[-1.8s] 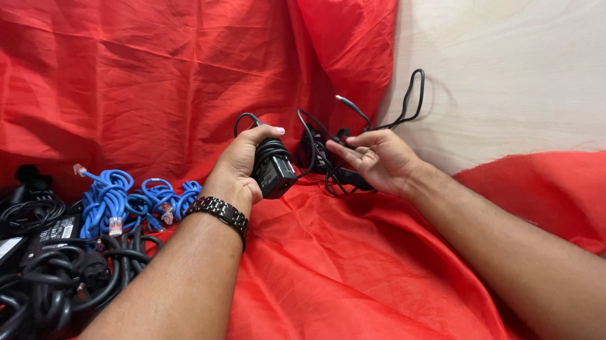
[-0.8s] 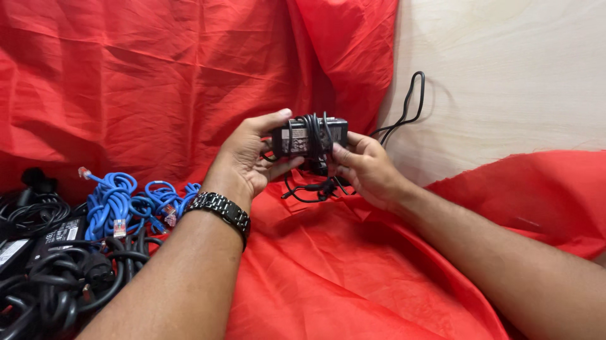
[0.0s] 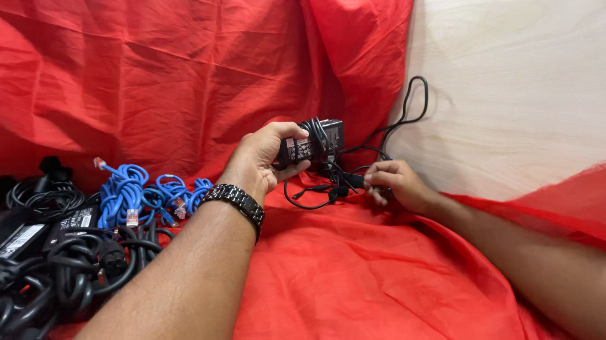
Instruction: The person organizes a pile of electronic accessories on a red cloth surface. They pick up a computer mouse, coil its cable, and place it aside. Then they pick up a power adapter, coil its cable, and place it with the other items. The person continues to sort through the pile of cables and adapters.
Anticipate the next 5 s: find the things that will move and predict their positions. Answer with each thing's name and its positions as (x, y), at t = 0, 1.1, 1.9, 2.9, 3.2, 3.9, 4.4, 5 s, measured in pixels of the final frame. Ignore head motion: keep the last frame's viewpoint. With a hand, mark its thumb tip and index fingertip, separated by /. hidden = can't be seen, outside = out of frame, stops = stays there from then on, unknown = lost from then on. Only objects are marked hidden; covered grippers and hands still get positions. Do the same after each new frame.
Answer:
black power adapter with cable: (311, 143) (317, 171) (318, 174) (318, 175) (299, 159) (288, 150) (304, 158) (307, 160)
left hand: (303, 132)/(297, 132) (322, 159)/(312, 163) (321, 181)/(305, 168) (327, 181)/(312, 174) (307, 155)/(292, 161) (296, 145)/(282, 155) (327, 161)/(298, 169) (326, 163)/(308, 165)
right hand: (369, 176)/(368, 184) (334, 174)/(322, 155) (329, 194)/(321, 165) (353, 162)/(342, 161) (335, 176)/(325, 169) (309, 213)/(312, 192) (336, 146)/(336, 160) (330, 191)/(322, 172)

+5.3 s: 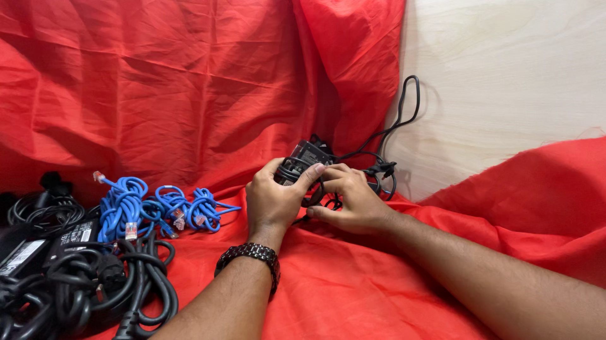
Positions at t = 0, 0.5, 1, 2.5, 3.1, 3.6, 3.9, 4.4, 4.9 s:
black power adapter with cable: (301, 166) (307, 165) (312, 165) (289, 158) (299, 157) (297, 165) (291, 169) (278, 161) (294, 167)
left hand: (320, 165)/(298, 174) (326, 173)/(304, 176) (328, 176)/(311, 164) (295, 145)/(292, 163) (308, 144)/(306, 164) (307, 174)/(292, 182) (301, 175)/(285, 182) (289, 160)/(276, 170) (309, 160)/(295, 175)
right hand: (315, 213)/(316, 201) (337, 161)/(332, 167) (359, 150)/(356, 174) (343, 149)/(357, 133) (311, 178)/(315, 174) (330, 157)/(332, 156) (351, 155)/(349, 151) (358, 159)/(350, 155) (308, 179)/(319, 168)

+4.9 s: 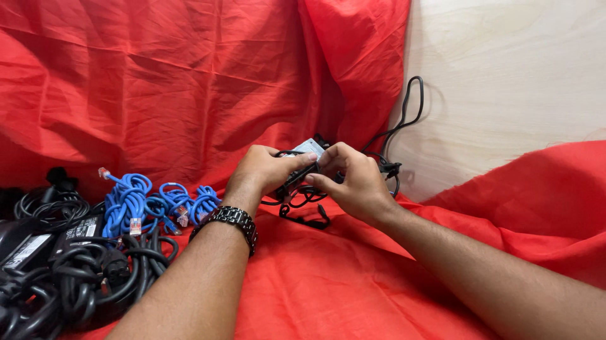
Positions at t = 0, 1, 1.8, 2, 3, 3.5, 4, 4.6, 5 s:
black power adapter with cable: (297, 164) (278, 141) (293, 147) (301, 149) (301, 160) (191, 114) (227, 143) (290, 151) (332, 192)
left hand: (312, 158)/(297, 173) (291, 162)/(266, 153) (309, 153)/(290, 161) (314, 146)/(299, 161) (296, 184)/(292, 175) (219, 91)/(215, 107) (250, 135)/(244, 131) (290, 128)/(289, 127) (309, 114)/(314, 123)
right hand: (311, 176)/(322, 166) (349, 177)/(336, 170) (295, 198)/(300, 189) (297, 194)/(304, 188) (353, 151)/(356, 155) (360, 165)/(360, 164) (360, 169)/(358, 147) (339, 124)/(331, 131) (329, 113)/(321, 124)

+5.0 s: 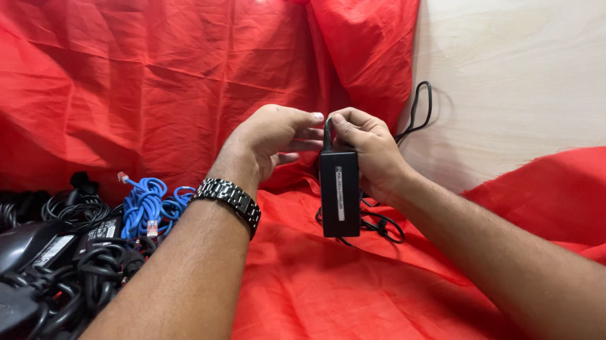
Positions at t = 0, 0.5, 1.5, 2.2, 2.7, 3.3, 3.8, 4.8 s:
black power adapter with cable: (340, 194) (256, 230) (277, 204) (260, 191) (257, 206) (254, 219) (245, 218) (265, 209)
left hand: (317, 117)/(322, 125) (290, 134)/(293, 150) (254, 113)/(267, 111) (225, 99)/(231, 96) (254, 120)/(267, 129) (274, 138)/(256, 143) (270, 136)/(270, 156) (261, 102)/(267, 103)
right hand: (336, 115)/(328, 126) (304, 140)/(300, 135) (306, 138)/(304, 139) (300, 147)/(288, 140) (273, 163)/(263, 152) (295, 181)/(291, 180) (292, 150)/(280, 145) (273, 100)/(262, 112)

